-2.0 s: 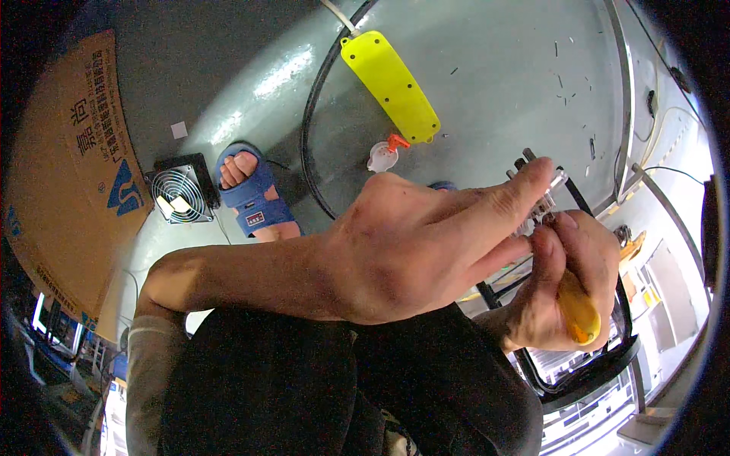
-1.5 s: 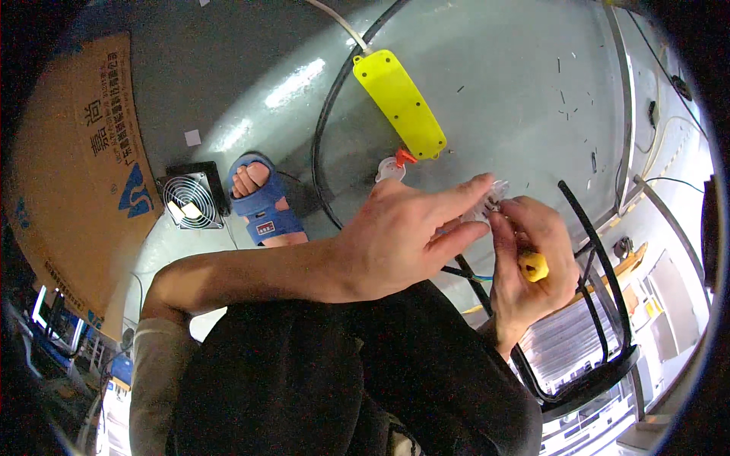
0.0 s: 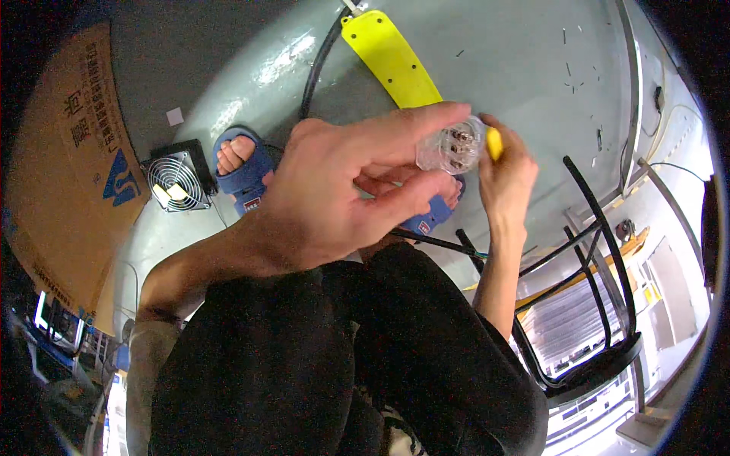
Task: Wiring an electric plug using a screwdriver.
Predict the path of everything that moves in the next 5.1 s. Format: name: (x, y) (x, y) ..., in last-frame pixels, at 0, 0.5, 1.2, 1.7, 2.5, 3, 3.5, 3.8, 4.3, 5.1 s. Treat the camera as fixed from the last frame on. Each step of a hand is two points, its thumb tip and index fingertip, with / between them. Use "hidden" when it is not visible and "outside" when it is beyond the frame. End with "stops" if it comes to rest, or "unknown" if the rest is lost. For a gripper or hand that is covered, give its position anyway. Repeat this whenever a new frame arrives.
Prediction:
transparent electric plug body: (454, 146) (508, 210) (496, 212) (489, 213) (501, 232) (518, 226) (455, 199) (455, 214) (468, 198) (501, 175)
yellow-handled screwdriver: (493, 141) (456, 116) (613, 305) (591, 262) (552, 301) (596, 282) (521, 254) (529, 246) (528, 232) (592, 272)
left hand: (428, 184)/(459, 116) (446, 232)/(500, 146) (458, 192)/(532, 161) (440, 220)/(492, 165) (443, 249)/(498, 207) (447, 261)/(500, 216) (422, 229)/(464, 176) (424, 235)/(457, 187) (439, 222)/(478, 169) (445, 206)/(495, 172)
right hand: (490, 145)/(495, 129) (450, 127)/(458, 115) (555, 254)/(566, 241) (556, 217)/(562, 186) (521, 235)/(525, 208) (529, 247)/(569, 222) (481, 216)/(491, 190) (476, 222)/(494, 205) (483, 196)/(500, 187) (537, 235)/(556, 224)

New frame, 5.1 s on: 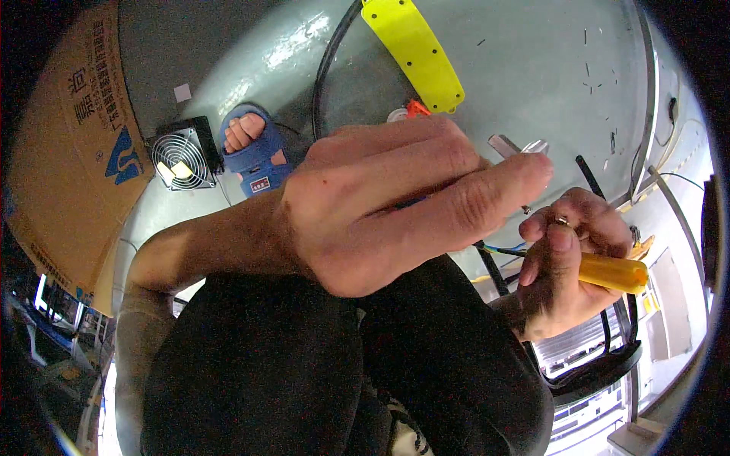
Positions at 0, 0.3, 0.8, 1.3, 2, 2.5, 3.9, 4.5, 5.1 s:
transparent electric plug body: (522, 165) (525, 170) (527, 173) (528, 175) (529, 164) (435, 174) (523, 125) (519, 129) (527, 127)
yellow-handled screwdriver: (607, 271) (588, 265) (585, 268) (584, 277) (591, 265) (477, 43) (620, 255) (617, 265) (596, 285)
left hand: (463, 194)/(519, 161) (468, 197)/(528, 185) (474, 205)/(534, 193) (468, 210)/(532, 196) (467, 197)/(523, 170) (406, 200)/(436, 133) (468, 176)/(529, 127) (480, 178)/(537, 138) (481, 180)/(539, 146)
right hand: (555, 230)/(574, 220) (513, 215)/(540, 201) (517, 209)/(543, 192) (540, 210)/(549, 197) (537, 194)/(556, 186) (467, 43)/(459, 21) (536, 204)/(594, 173) (538, 188)/(593, 174) (533, 186)/(561, 168)

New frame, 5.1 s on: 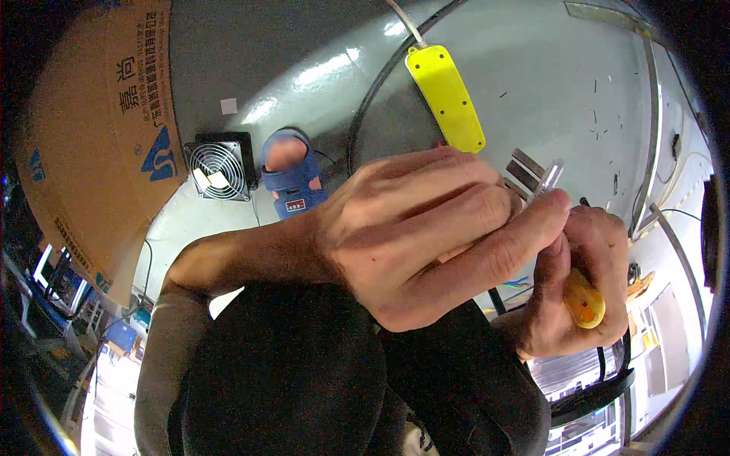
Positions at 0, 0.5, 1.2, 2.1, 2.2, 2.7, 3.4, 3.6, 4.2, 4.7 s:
transparent electric plug body: (538, 186) (537, 189) (537, 192) (533, 190) (536, 192) (403, 84) (403, 113) (427, 121) (483, 222) (490, 217)
yellow-handled screwdriver: (583, 299) (576, 305) (583, 294) (572, 291) (576, 290) (603, 199) (486, 187) (455, 183) (582, 291) (591, 294)
orange plug insert with white cover: (441, 145) (441, 145) (441, 145) (441, 145) (441, 145) (441, 145) (441, 145) (469, 168) (609, 229) (602, 251)
left hand: (502, 221)/(545, 202) (495, 220)/(541, 198) (494, 226)/(542, 205) (492, 227)/(538, 205) (490, 226)/(536, 201) (390, 133)/(382, 54) (383, 145)/(373, 71) (402, 161)/(405, 79) (431, 258)/(477, 183) (454, 291)/(496, 167)
right hand: (539, 227)/(559, 215) (540, 229)/(562, 221) (535, 229)/(559, 217) (530, 224)/(561, 207) (535, 235)/(567, 214) (588, 172)/(592, 161) (449, 177)/(434, 147) (462, 180)/(458, 154) (522, 252)/(571, 208) (507, 292)/(573, 216)

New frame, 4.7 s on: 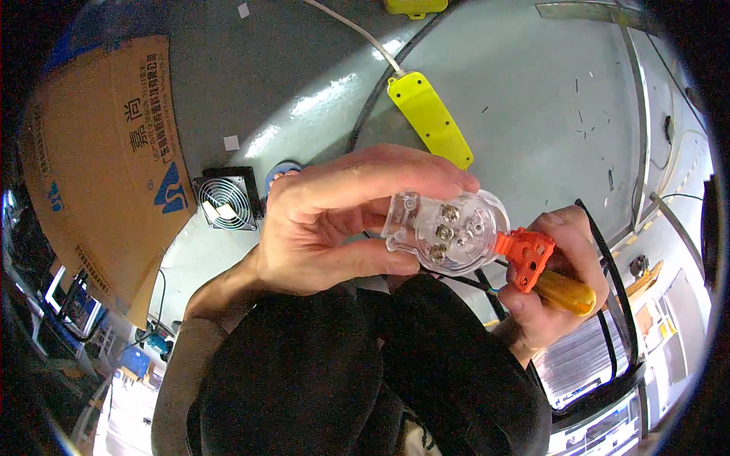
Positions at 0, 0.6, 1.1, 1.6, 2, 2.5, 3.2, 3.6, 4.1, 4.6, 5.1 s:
transparent electric plug body: (445, 231) (449, 237) (445, 229) (444, 245) (445, 276) (451, 261) (440, 260) (440, 255) (432, 231) (445, 256) (437, 302)
yellow-handled screwdriver: (563, 292) (547, 288) (562, 296) (544, 277) (555, 278) (559, 272) (553, 288) (537, 294) (553, 270) (538, 264) (523, 307)
orange plug insert with white cover: (516, 250) (508, 250) (527, 243) (505, 221) (529, 236) (528, 220) (523, 248) (527, 231) (525, 226) (504, 255) (472, 250)
left hand: (419, 296)/(448, 188) (430, 288)/(454, 197) (419, 268)/(454, 185) (409, 295)/(451, 197) (409, 331)/(460, 234) (416, 318)/(464, 233) (405, 310)/(450, 215) (403, 303)/(447, 207) (395, 298)/(436, 169) (402, 306)/(457, 206) (405, 340)/(446, 269)
right hand: (483, 297)/(536, 220) (456, 298)/(517, 222) (488, 289)/(541, 219) (471, 284)/(520, 205) (530, 268)/(516, 196) (502, 261)/(519, 203) (475, 285)/(523, 206) (475, 271)/(516, 226) (494, 264)/(520, 219) (488, 318)/(485, 232) (451, 288)/(481, 259)

